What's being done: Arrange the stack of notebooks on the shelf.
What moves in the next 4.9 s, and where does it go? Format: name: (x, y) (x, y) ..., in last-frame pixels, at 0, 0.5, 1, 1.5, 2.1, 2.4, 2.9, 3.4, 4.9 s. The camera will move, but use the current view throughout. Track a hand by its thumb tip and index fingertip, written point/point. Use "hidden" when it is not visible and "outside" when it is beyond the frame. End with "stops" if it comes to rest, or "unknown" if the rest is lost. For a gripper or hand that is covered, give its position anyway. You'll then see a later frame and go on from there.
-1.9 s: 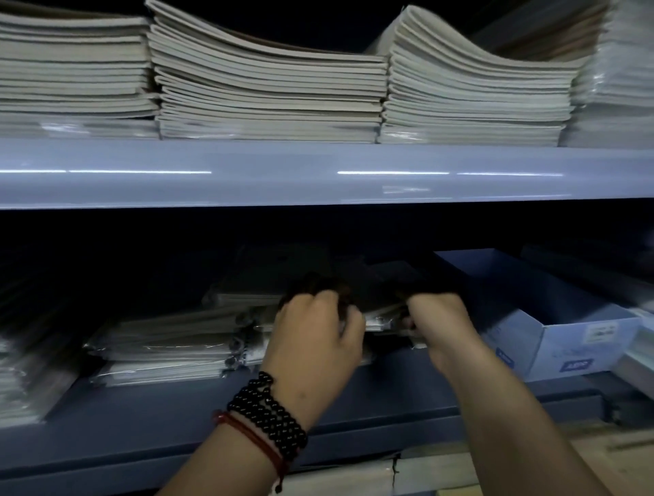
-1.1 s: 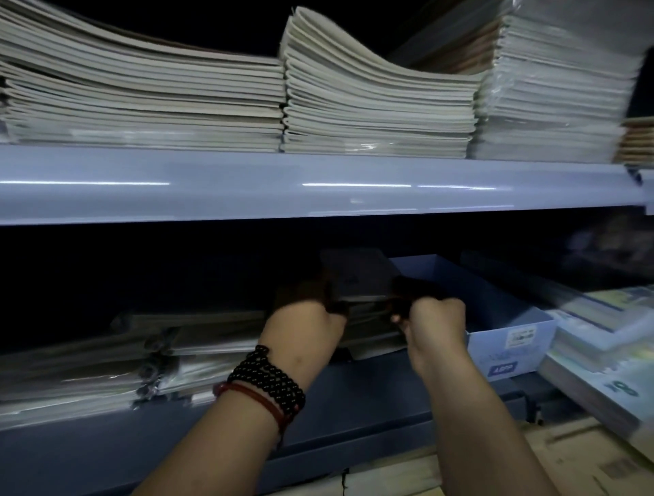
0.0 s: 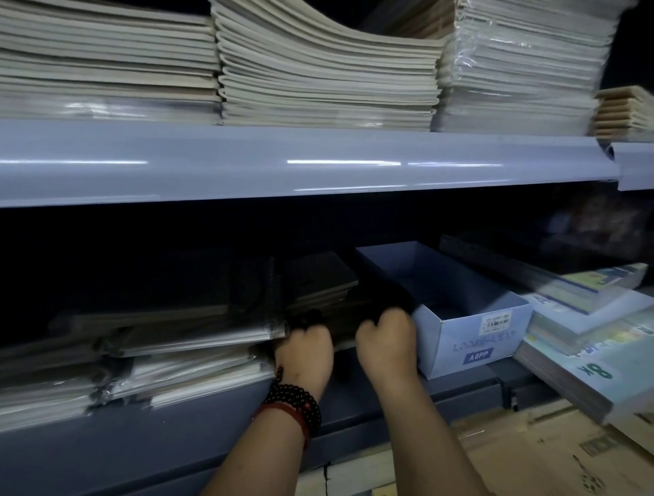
white spiral notebooks with cord in plastic wrap: (194, 336) (194, 336) (194, 336) (194, 336) (194, 336) (194, 336) (194, 336) (194, 336) (257, 332)
dark-looking wrapped notebook: (153, 295) (153, 295) (153, 295) (153, 295) (153, 295) (153, 295) (153, 295) (158, 290) (221, 280)
left hand: (308, 334)/(311, 339) (302, 331)/(317, 344) (339, 335)/(336, 343) (324, 344)/(328, 354) (326, 338)/(331, 356) (324, 344)/(320, 355) (216, 347)/(217, 340) (87, 342)/(4, 398) (140, 363)/(173, 325)
right hand: (373, 325)/(372, 335) (361, 333)/(366, 331) (353, 343)/(359, 335) (359, 343)/(364, 338) (372, 335)/(371, 330) (361, 329)/(364, 327) (312, 316)/(321, 306) (193, 320)/(208, 298) (270, 310)/(280, 315)

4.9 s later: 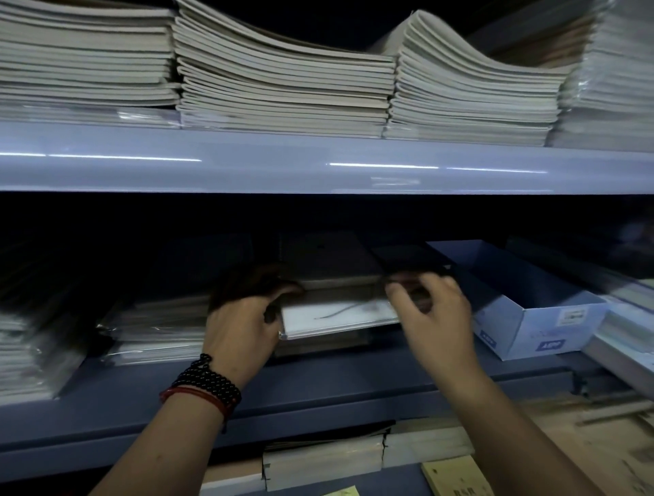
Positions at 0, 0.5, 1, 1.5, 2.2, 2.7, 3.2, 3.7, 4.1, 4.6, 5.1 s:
white spiral notebooks with cord in plastic wrap: (337, 309) (351, 317) (354, 328) (353, 328) (359, 345) (359, 345) (359, 345) (359, 345) (357, 340) (399, 349) (456, 364)
dark-looking wrapped notebook: (327, 260) (329, 262) (328, 263) (328, 262) (342, 266) stops
small white spiral notebook: hidden hidden hidden hidden (446, 295) (370, 272) (410, 248) (417, 257) stops
left hand: (272, 319)/(301, 291) (285, 311)/(302, 292) (297, 315)/(302, 292) (296, 315)/(299, 293) (300, 283)/(330, 264) (358, 287)/(359, 280) (388, 263)/(391, 251) (374, 247)/(377, 236) (269, 323)/(328, 307) (309, 320)/(316, 289) (358, 315)/(363, 341)
right hand: (387, 285)/(390, 291) (396, 302)/(402, 310) (381, 295)/(395, 304) (394, 316)/(389, 317) (484, 291)/(484, 291) (405, 282)/(403, 287) (457, 270)/(451, 263) (455, 269)/(454, 267) (398, 290)/(401, 310) (422, 316)/(413, 327) (483, 329)/(481, 326)

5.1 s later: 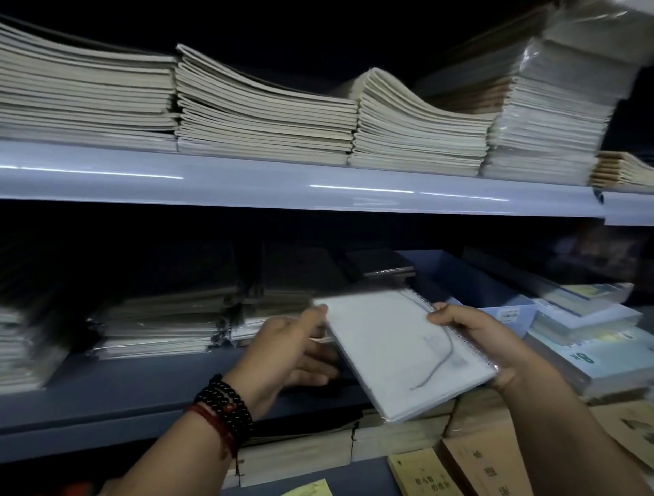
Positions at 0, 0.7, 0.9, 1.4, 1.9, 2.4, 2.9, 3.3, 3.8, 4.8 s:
white spiral notebooks with cord in plastic wrap: (404, 350) (299, 322) (280, 305) (277, 313) (273, 276) (255, 281) (205, 274) (159, 271) (152, 272) (164, 253)
left hand: (326, 311)/(330, 334) (249, 300)/(257, 305) (224, 298)/(231, 302) (221, 321)/(223, 298) (216, 309)/(226, 297) (211, 300)/(223, 292) (114, 283)/(129, 285) (55, 310)/(74, 309) (84, 303)/(74, 307) (86, 298)/(92, 295)
right hand: (428, 322)/(427, 320) (343, 299)/(357, 322) (327, 302)/(340, 319) (338, 289)/(333, 274) (278, 307)/(290, 295) (259, 313)/(268, 291) (254, 291)/(259, 295) (210, 258)/(214, 251) (218, 284)/(215, 259) (240, 284)/(227, 270)

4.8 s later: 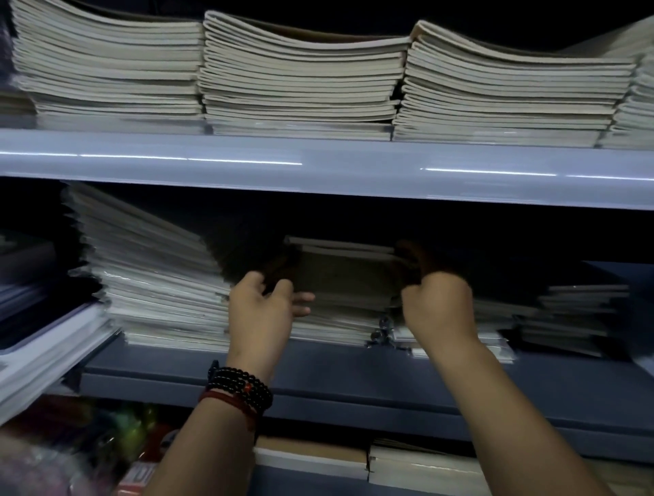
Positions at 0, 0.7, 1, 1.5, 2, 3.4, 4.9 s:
white spiral notebooks with cord in plastic wrap: (339, 245) (336, 240) (331, 249) (323, 263) (322, 258) (327, 268) (325, 246)
cream spiral notebook with barcode: (339, 281) (343, 276) (346, 282) (337, 314) (311, 349) (470, 266) (473, 282)
left hand: (282, 283)/(288, 281) (301, 287)/(288, 305) (306, 276)/(306, 272) (307, 322)/(319, 315) (278, 356)/(296, 349) (416, 291)/(424, 291) (282, 291)/(280, 312)
right hand: (413, 285)/(397, 267) (388, 250)/(385, 226) (378, 259)/(372, 237) (378, 283)/(365, 263) (379, 286)/(373, 266) (534, 295)/(528, 290) (374, 296)/(378, 306)

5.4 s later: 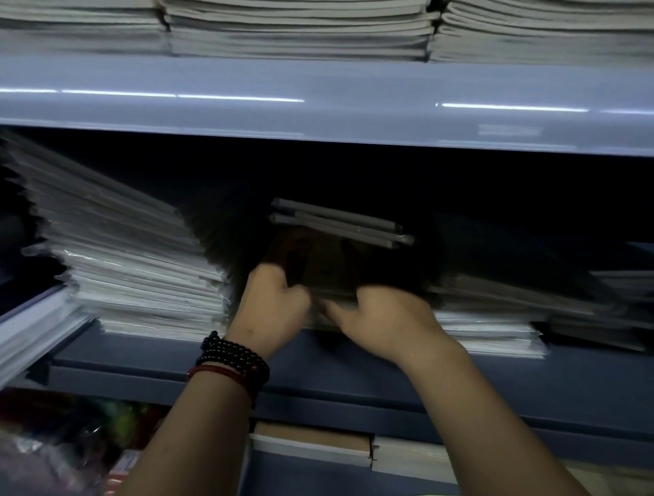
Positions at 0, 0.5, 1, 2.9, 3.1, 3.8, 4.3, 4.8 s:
white spiral notebooks with cord in plastic wrap: (337, 220) (334, 253) (335, 262) (335, 262) (335, 262) (335, 262) (335, 262) (340, 220)
small white notebook with barcode: (327, 307) (329, 324) (344, 339) (619, 251) (607, 250) (624, 259) stops
left hand: (298, 288)/(324, 254) (301, 281)/(287, 297) (328, 359)/(328, 350) (612, 241)/(629, 236) (595, 237)/(622, 225) (323, 291)/(329, 288) (299, 304)/(308, 312) (272, 304)/(280, 292)
right hand: (323, 302)/(355, 322) (335, 359)/(332, 295) (390, 344)/(395, 350) outside outside (392, 269)/(398, 288) (342, 310)/(338, 329) (339, 296)/(358, 297)

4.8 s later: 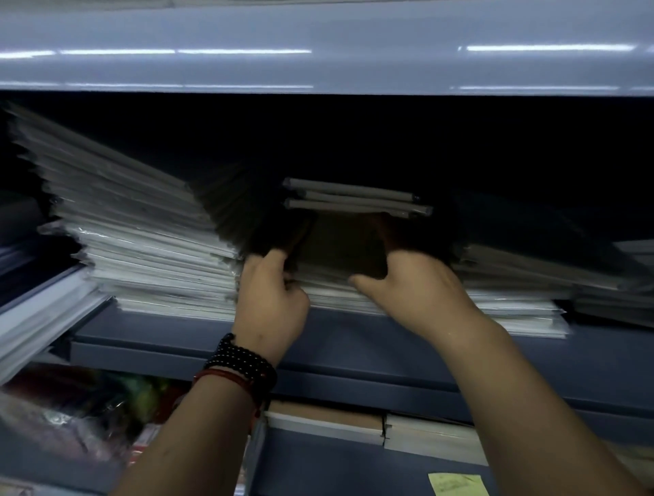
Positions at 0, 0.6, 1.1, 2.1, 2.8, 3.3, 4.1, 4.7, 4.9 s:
white spiral notebooks with cord in plastic wrap: (353, 194) (351, 206) (352, 207) (343, 228) (367, 239) stops
bundle of cream spiral notebooks with barcode: (332, 264) (337, 266) (338, 263) (339, 319) (353, 320) (358, 367) (430, 342) (507, 206) (590, 193)
white spiral notebook with cord: hidden hidden hidden (329, 369) (366, 354) stops
left hand: (283, 282)/(291, 270) (267, 304)/(283, 269) (288, 258)/(292, 281) (292, 303)/(278, 327) (314, 313)/(325, 307) (302, 300)/(316, 307) (314, 418)/(339, 331) (349, 273)/(352, 280) (438, 241)/(426, 243)
right hand: (352, 273)/(372, 275) (373, 265)/(357, 219) (375, 259)/(356, 219) (361, 273)/(366, 280) (394, 305)/(420, 312) (392, 292)/(386, 309) (438, 256)/(423, 272) (489, 253)/(535, 239) (584, 220)/outside

